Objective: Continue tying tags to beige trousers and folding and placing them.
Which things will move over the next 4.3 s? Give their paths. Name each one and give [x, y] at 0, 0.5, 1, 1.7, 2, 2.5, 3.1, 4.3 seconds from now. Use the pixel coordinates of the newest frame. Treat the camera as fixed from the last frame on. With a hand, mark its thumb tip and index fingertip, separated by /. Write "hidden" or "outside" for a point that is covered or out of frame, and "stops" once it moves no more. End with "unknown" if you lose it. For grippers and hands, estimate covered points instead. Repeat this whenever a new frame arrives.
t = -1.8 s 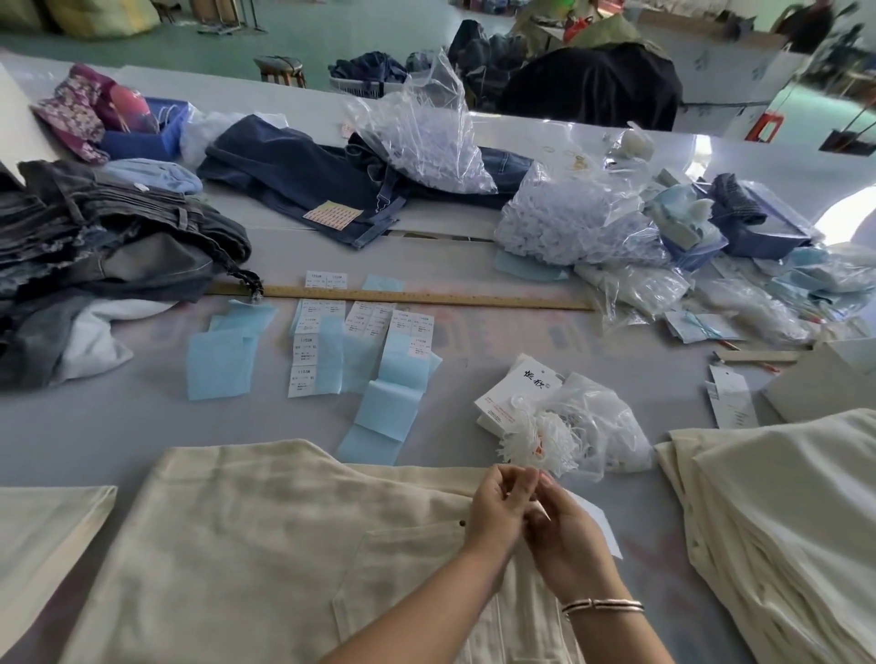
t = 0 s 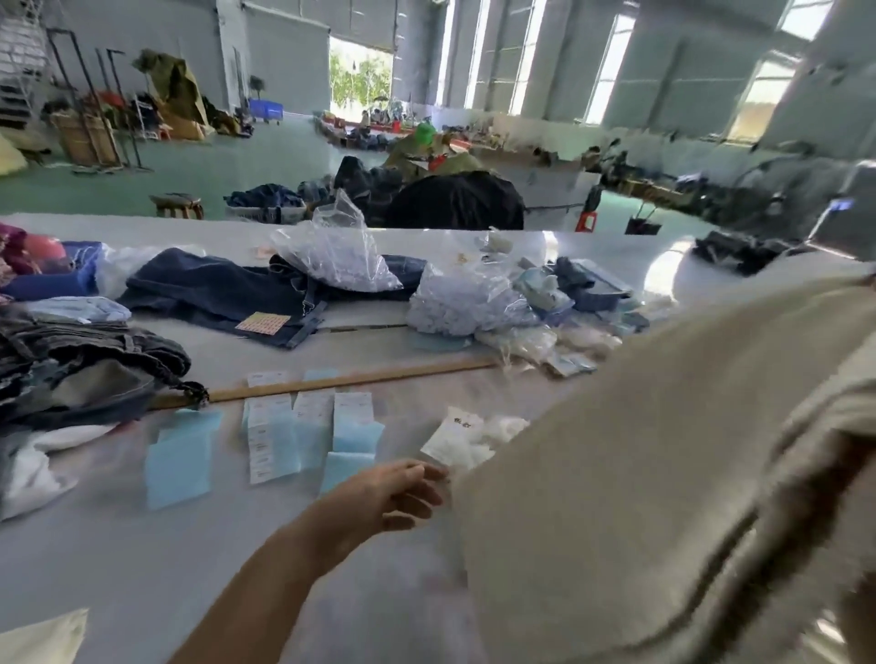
beige trousers: hidden hidden [634, 451] hidden hidden hidden [617, 490] [617, 490]
beige trousers: [44, 643] [44, 643] [44, 643] outside outside outside [169, 525] [303, 644]
left hand: [422, 471]/[445, 480] [326, 472]/[343, 475] [232, 525]/[248, 525] outside outside outside [80, 348]/[25, 353] [276, 637]/[247, 586]

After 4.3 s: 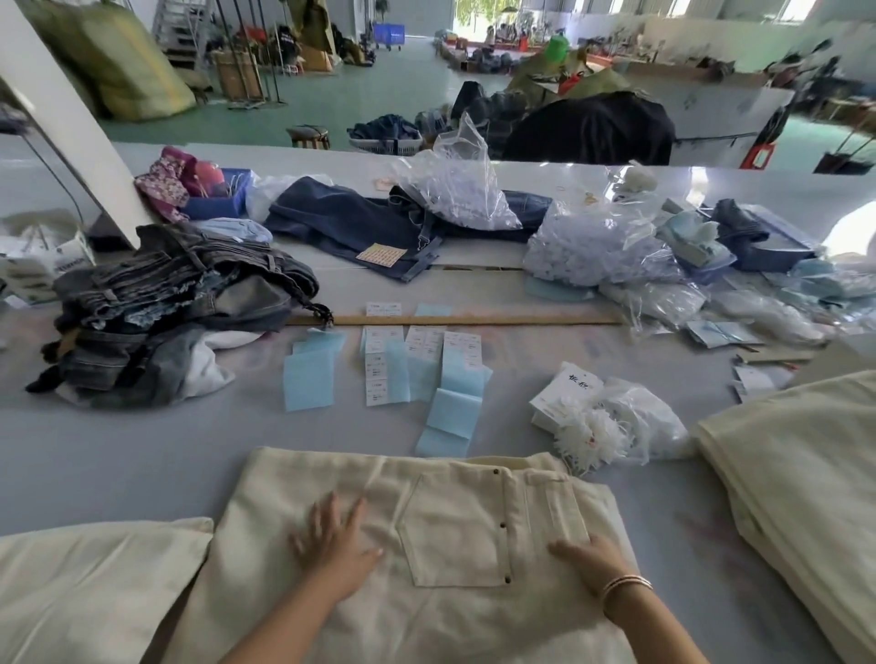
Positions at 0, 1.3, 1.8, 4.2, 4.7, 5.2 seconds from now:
beige trousers: [411, 561] [378, 569] [378, 570] [378, 513] stops
left hand: [383, 543]/[361, 494] [453, 534]/[470, 513] [475, 539]/[495, 522] [463, 505]/[472, 497] [420, 493]/[438, 486] [423, 497]/[438, 488]
right hand: [549, 554]/[556, 552] [515, 529]/[496, 508] [491, 497]/[485, 527] [558, 404]/[552, 403] [553, 404]/[556, 407] [561, 395]/[563, 405]

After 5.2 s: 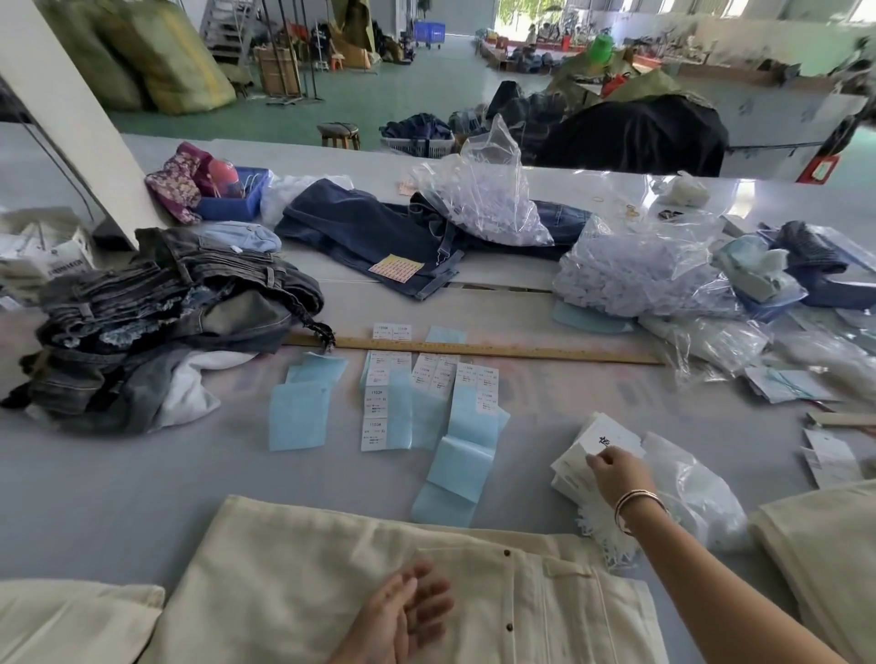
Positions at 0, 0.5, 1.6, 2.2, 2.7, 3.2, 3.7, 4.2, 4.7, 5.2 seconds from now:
white paper hang tag: [601, 446] [609, 447] [482, 489] [482, 487] [483, 487] [483, 488] [488, 486] [443, 466] [452, 532] [481, 530]
small white sticker label: hidden hidden [488, 391] [488, 391] [488, 391] [494, 389] [531, 360] [476, 439] [454, 568] [480, 547]
left hand: [413, 581]/[432, 571] [574, 513]/[586, 472] [452, 462]/[461, 437] [453, 459]/[464, 437] [455, 456]/[461, 445] [451, 458]/[460, 448] [452, 460]/[461, 448] [441, 473]/[475, 474] [446, 517]/[493, 527] [480, 533]/[490, 554]
right hand: [590, 459]/[592, 472] [626, 437]/[623, 445] [477, 431]/[474, 410] [475, 418]/[475, 418] [479, 414]/[477, 407] [483, 420]/[486, 416] [540, 348]/[540, 357] [481, 448]/[474, 439] [436, 576]/[429, 540] [568, 549]/[561, 550]

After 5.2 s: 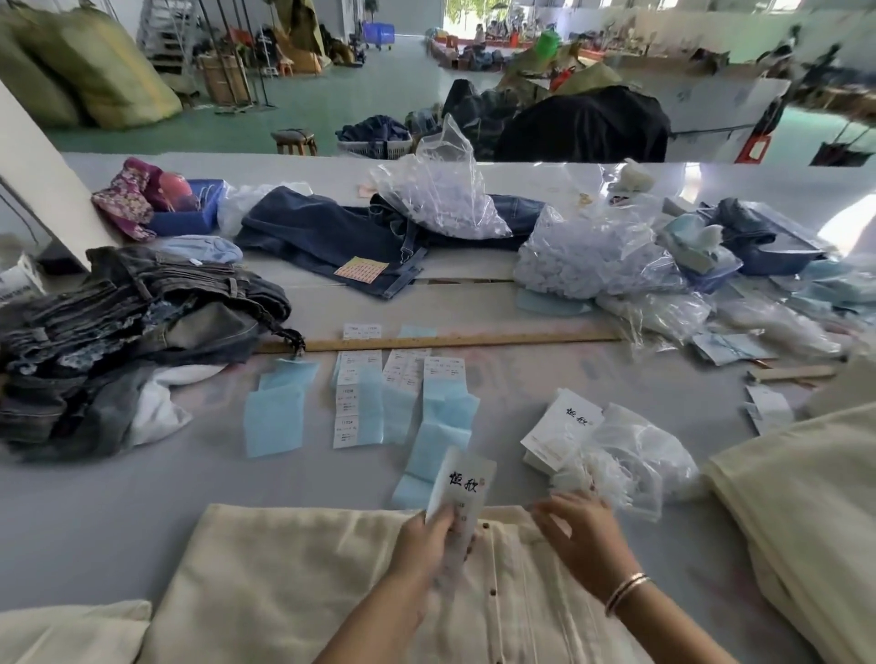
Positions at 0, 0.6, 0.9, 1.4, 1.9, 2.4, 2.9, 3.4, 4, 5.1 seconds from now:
white paper hang tag: [458, 507] [591, 533] [603, 518] [588, 517] [592, 515] [609, 500] [587, 513] [587, 515] [604, 484] [464, 569]
small white sticker label: [457, 520] hidden hidden hidden hidden hidden hidden hidden hidden [450, 577]
white tag string: hidden hidden hidden hidden hidden hidden hidden [596, 480] [667, 384] [482, 487]
left hand: [456, 509]/[467, 527] [570, 511]/[564, 488] [590, 496]/[578, 496] [573, 500]/[566, 469] [574, 499]/[563, 468] [588, 486]/[584, 476] [560, 495]/[562, 485] [559, 502]/[556, 497] [581, 464]/[579, 457] [455, 561]/[446, 583]
right hand: [538, 513]/[532, 515] [578, 431]/[574, 436] [585, 428]/[584, 432] [600, 444]/[585, 434] [582, 451]/[589, 456] [595, 391]/[598, 404] [618, 457]/[614, 472] [605, 473]/[599, 466] [676, 369]/[670, 378] [484, 485]/[475, 487]

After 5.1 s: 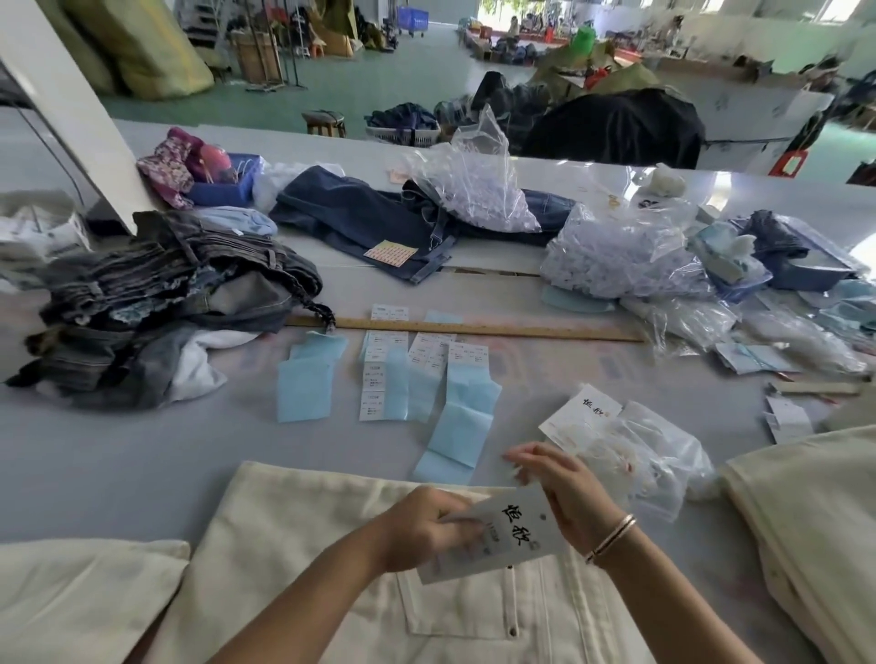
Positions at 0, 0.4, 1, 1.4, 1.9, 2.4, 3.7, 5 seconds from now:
white paper hang tag: [493, 534] [492, 571] [466, 535] [472, 540] [469, 551] [480, 574] [525, 613] [531, 615]
small white sticker label: [482, 538] [483, 577] hidden hidden hidden hidden [523, 616] [534, 617]
white tag string: [513, 461] [510, 484] [506, 520] [509, 528] [505, 537] [491, 552] [561, 522] [545, 520]
left hand: [485, 525]/[474, 546] [492, 557]/[492, 575] [475, 523]/[451, 564] [475, 525]/[445, 546] [469, 541]/[421, 553] [479, 555]/[425, 588] [562, 514]/[554, 513] [540, 515]/[545, 510]
right hand: [514, 460]/[507, 460] [514, 512]/[512, 521] [504, 519]/[492, 526] [511, 530]/[494, 538] [505, 553]/[494, 497] [497, 560]/[495, 563] [553, 534]/[562, 534] [553, 526]/[547, 516]

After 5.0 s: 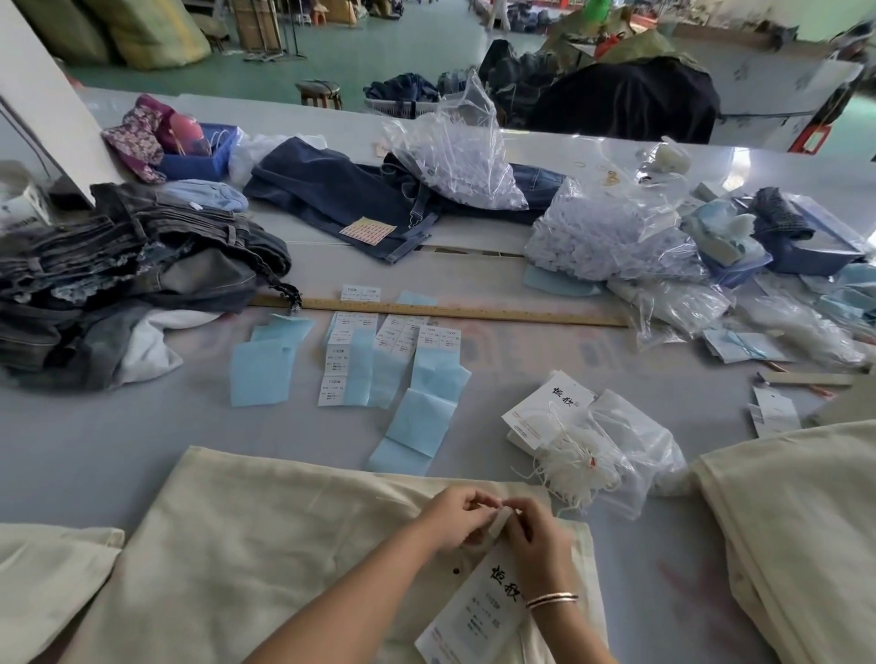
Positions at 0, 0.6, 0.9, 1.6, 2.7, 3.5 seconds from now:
white paper hang tag: [475, 613] [473, 606] [495, 587] [493, 584] [486, 589] [485, 589]
small white sticker label: [478, 615] [475, 608] [497, 583] stops
white tag string: [498, 515] [503, 506] [523, 480] [524, 487] stops
left hand: [493, 510]/[500, 504] [498, 485]/[504, 494] [508, 472]/[517, 482] [520, 493]/[521, 491] stops
right hand: [507, 521]/[500, 510] [513, 517]/[512, 497] [549, 490]/[580, 454] [539, 484]/[519, 477] [519, 481]/[508, 477] [519, 477]/[515, 481]

